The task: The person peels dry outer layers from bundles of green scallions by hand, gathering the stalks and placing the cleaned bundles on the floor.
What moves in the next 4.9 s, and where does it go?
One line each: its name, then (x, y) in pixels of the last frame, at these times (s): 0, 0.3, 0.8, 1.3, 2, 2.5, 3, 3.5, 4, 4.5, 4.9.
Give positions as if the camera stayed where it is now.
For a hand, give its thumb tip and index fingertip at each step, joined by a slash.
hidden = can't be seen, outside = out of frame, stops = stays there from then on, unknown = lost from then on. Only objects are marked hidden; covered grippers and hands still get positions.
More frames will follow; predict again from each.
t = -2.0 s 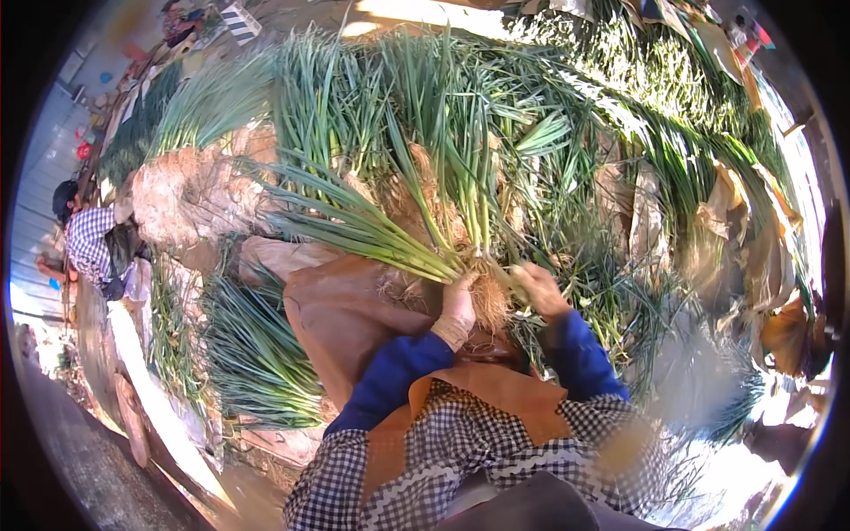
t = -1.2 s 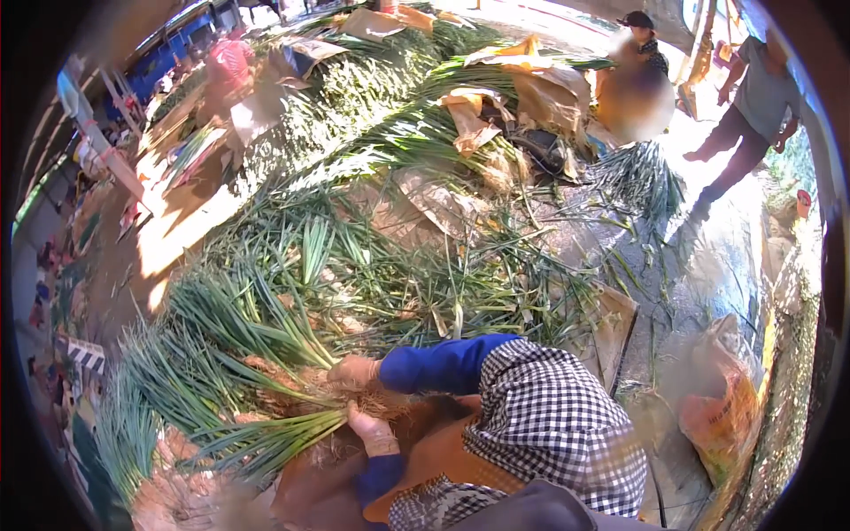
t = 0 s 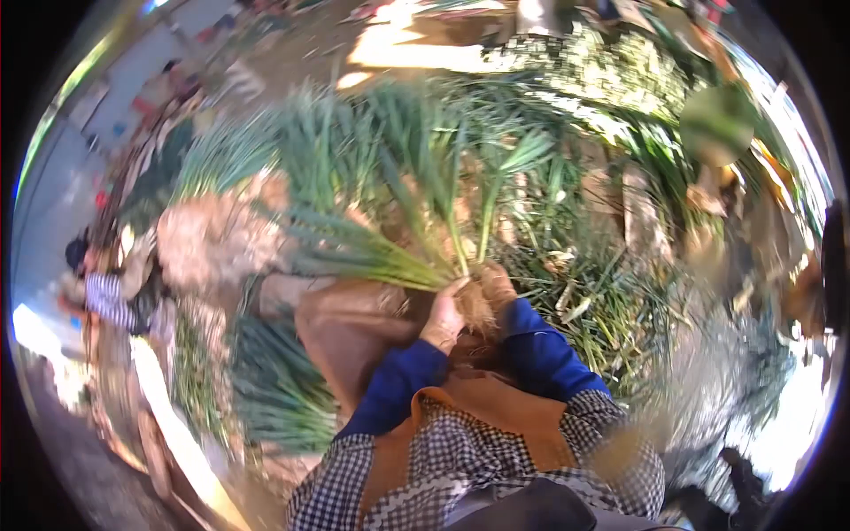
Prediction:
thick bunch of green scallions: (405, 250) (391, 265) (389, 274) (380, 275) (353, 267) (374, 256) (392, 263) (397, 265) (400, 261) (396, 257) (308, 234)
left hand: (457, 282)/(465, 277) (453, 290)/(461, 281) (455, 305)/(459, 293) (451, 298)/(460, 291) (436, 296)/(438, 287) (425, 293)/(431, 274) (470, 299)/(476, 295) (467, 292)/(474, 291) (459, 296)/(468, 289) (445, 294)/(456, 282) (333, 322)/(342, 271)
right hand: (472, 266)/(466, 264) (482, 266)/(475, 268) (460, 266)/(458, 271) (436, 241)/(432, 254) (491, 232)/(491, 248) (466, 258)/(480, 250) (448, 246)/(449, 252) (536, 250)/(534, 268) (457, 256)/(452, 266) (568, 258)/(571, 265) (426, 219)/(437, 219)

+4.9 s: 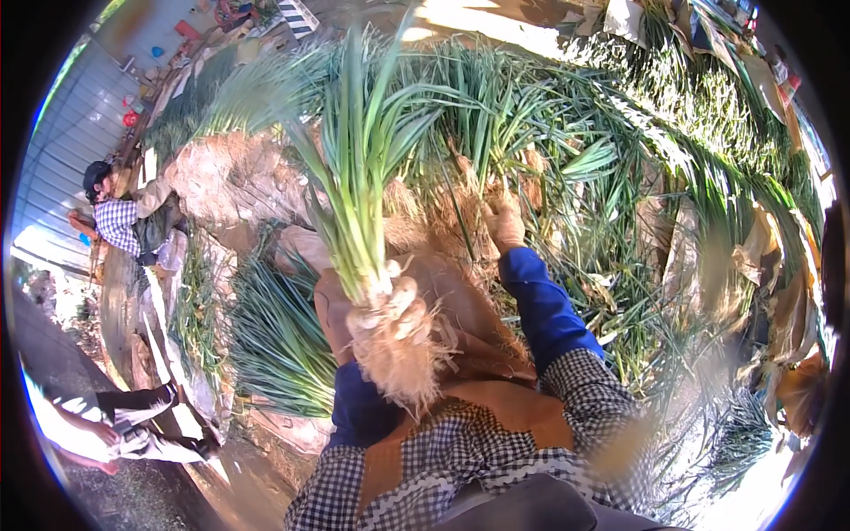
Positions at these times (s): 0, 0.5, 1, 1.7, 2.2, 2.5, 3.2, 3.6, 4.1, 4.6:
thick bunch of green scallions: (359, 212) (422, 237) (437, 240) (440, 239) (445, 240) (436, 238) (440, 233) (438, 239) (435, 247) (440, 247)
left hand: (369, 322)/(392, 267) (493, 294)/(498, 289) (517, 301)/(519, 290) (504, 293)/(513, 285) (498, 291)/(507, 282) (487, 294)/(495, 285) (489, 292)/(499, 286) (483, 288)/(495, 286) (491, 302)/(496, 293) (492, 301)/(501, 297)
right hand: (483, 205)/(493, 207) (535, 265)/(538, 260) (513, 245)/(517, 245) (533, 285)/(532, 269) (577, 326)/(587, 325) (540, 260)/(524, 264) (525, 287)/(513, 278) (570, 371)/(568, 361) (512, 254)/(521, 255) (517, 300)/(520, 309)

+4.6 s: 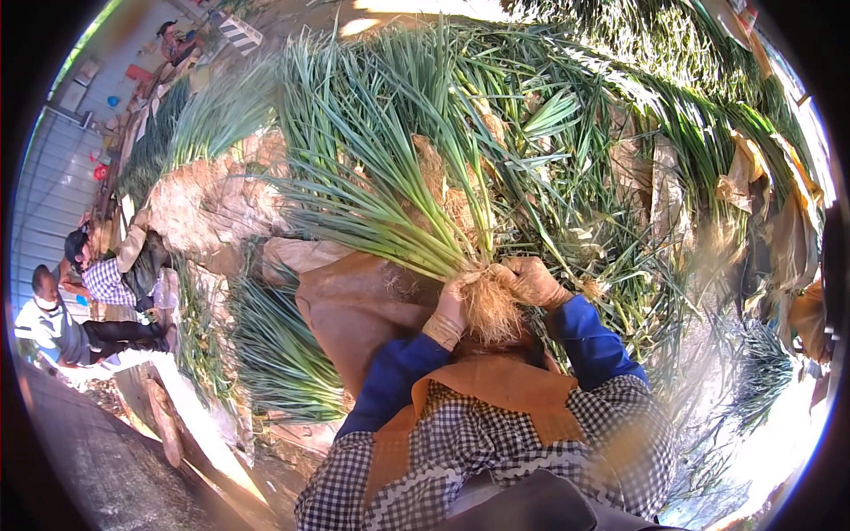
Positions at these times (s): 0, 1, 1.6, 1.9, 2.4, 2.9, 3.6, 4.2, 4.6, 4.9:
thick bunch of green scallions: (409, 228) (414, 214) (410, 215) (398, 206) (420, 233) (417, 228) (394, 207) (217, 216) (144, 377) (222, 392)
left hand: (473, 272)/(481, 266) (466, 273)/(481, 259) (443, 269)/(471, 251) (427, 266)/(449, 244) (487, 286)/(497, 276) (467, 277)/(484, 265) (393, 260)/(418, 243) (186, 316)/(187, 291) (160, 410)/(153, 396) (241, 399)/(233, 387)
right hand: (496, 267)/(501, 275) (474, 214)/(468, 213) (557, 310)/(564, 310) (551, 249)/(558, 246) (500, 220)/(503, 224) (599, 264)/(600, 261) (572, 238)/(575, 234) (515, 243)/(518, 282) (498, 193)/(490, 203) (516, 188)/(519, 204)

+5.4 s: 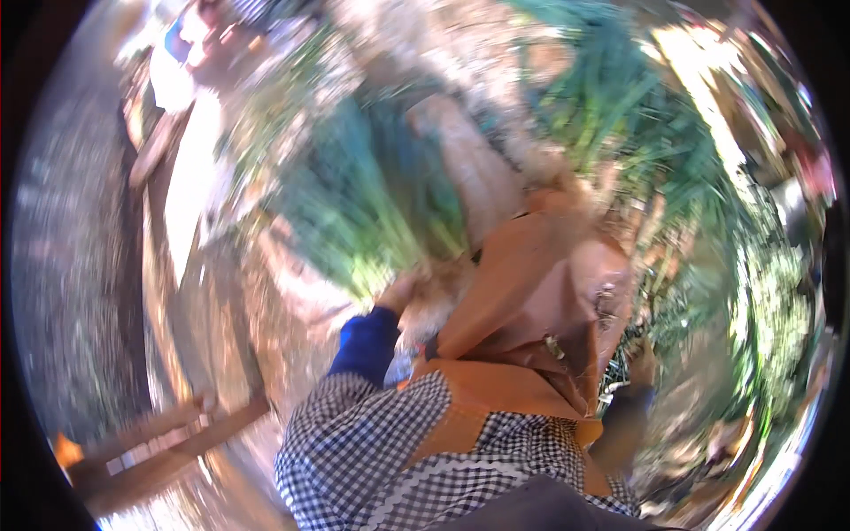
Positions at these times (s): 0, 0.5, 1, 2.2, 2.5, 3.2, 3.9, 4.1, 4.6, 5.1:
thick bunch of green scallions: (359, 239) (380, 219) stops
small bunch of green scallions: hidden hidden (627, 133) (643, 241) (641, 248) (635, 255) (639, 256) (645, 260) (637, 257) (640, 254)
left hand: (428, 271)/(434, 269) (433, 286)/(427, 257) (540, 217)/(535, 197) (626, 315)/(631, 310) (624, 306)/(630, 304) (619, 322)/(621, 315) (621, 305)/(622, 299) (623, 318)/(627, 307) (625, 304)/(629, 298) (624, 314)/(630, 305)
right hand: (650, 339)/(640, 345) (648, 220)/(646, 222) (633, 165)/(626, 162) (642, 303)/(636, 307) (668, 366)/(667, 372) (650, 278)/(641, 289) (636, 379)/(633, 390) (661, 301)/(671, 289) (638, 362)/(633, 360) (643, 278)/(649, 282)

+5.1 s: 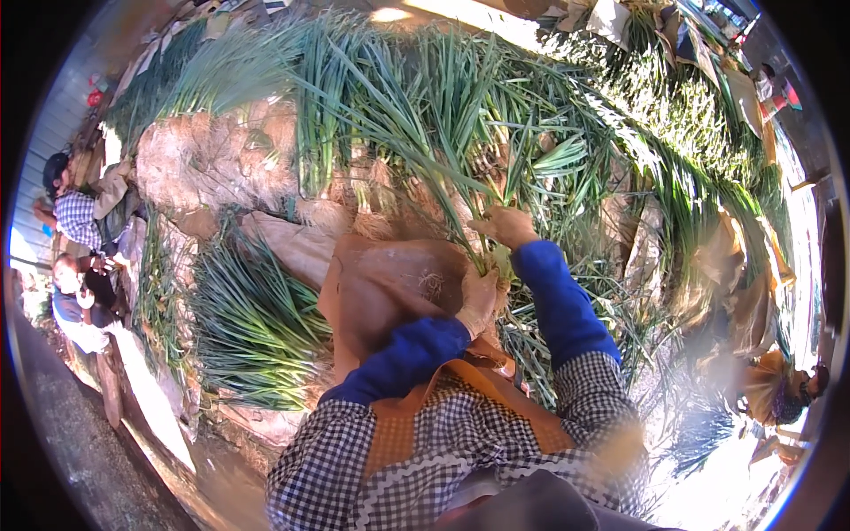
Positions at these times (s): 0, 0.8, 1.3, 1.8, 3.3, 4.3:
small bunch of green scallions: (465, 210) (466, 216) (466, 213) (472, 219) (472, 218) (487, 237)
left hand: (494, 268)/(493, 256) (495, 266)/(495, 264) (489, 257)/(491, 252) (490, 262)/(491, 255) (492, 269)/(500, 257) (497, 290)/(497, 283)
right hand: (479, 229)/(495, 222) (497, 247)/(514, 245) (555, 310)/(550, 304) (505, 251)/(512, 254) (492, 278)/(496, 275) (508, 248)/(501, 251)

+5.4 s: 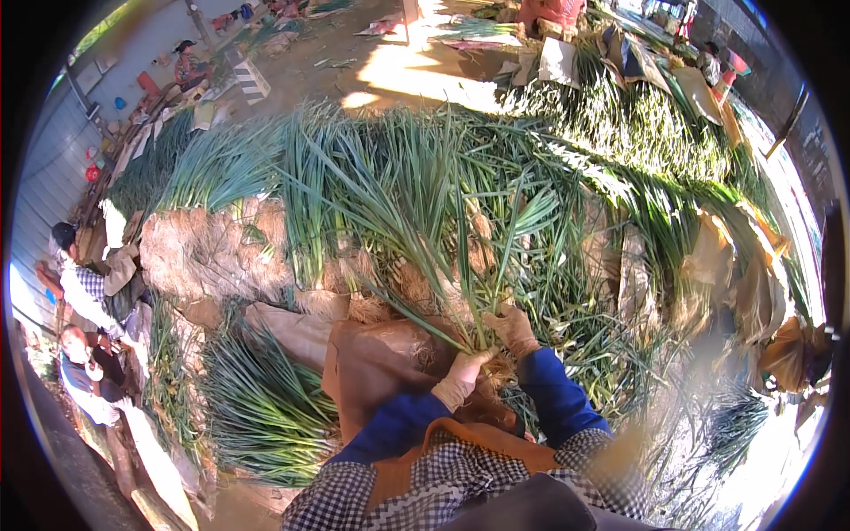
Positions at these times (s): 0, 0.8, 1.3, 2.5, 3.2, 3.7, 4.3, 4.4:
small bunch of green scallions: (462, 303) (453, 309) (430, 328) (399, 281) (414, 300) (413, 299) stops
left hand: (491, 353)/(494, 346) (483, 347)/(488, 345) (462, 337)/(468, 332) (400, 286)/(410, 283) (465, 339)/(467, 336) (466, 339)/(456, 332) (460, 332)/(453, 331) (457, 335)/(452, 332)
right hand: (485, 316)/(491, 314) (535, 343)/(536, 342) (504, 308)/(497, 320) (469, 278)/(470, 268) (456, 322)/(460, 324) (450, 309)/(467, 304) (530, 329)/(534, 345) (560, 333)/(569, 338)

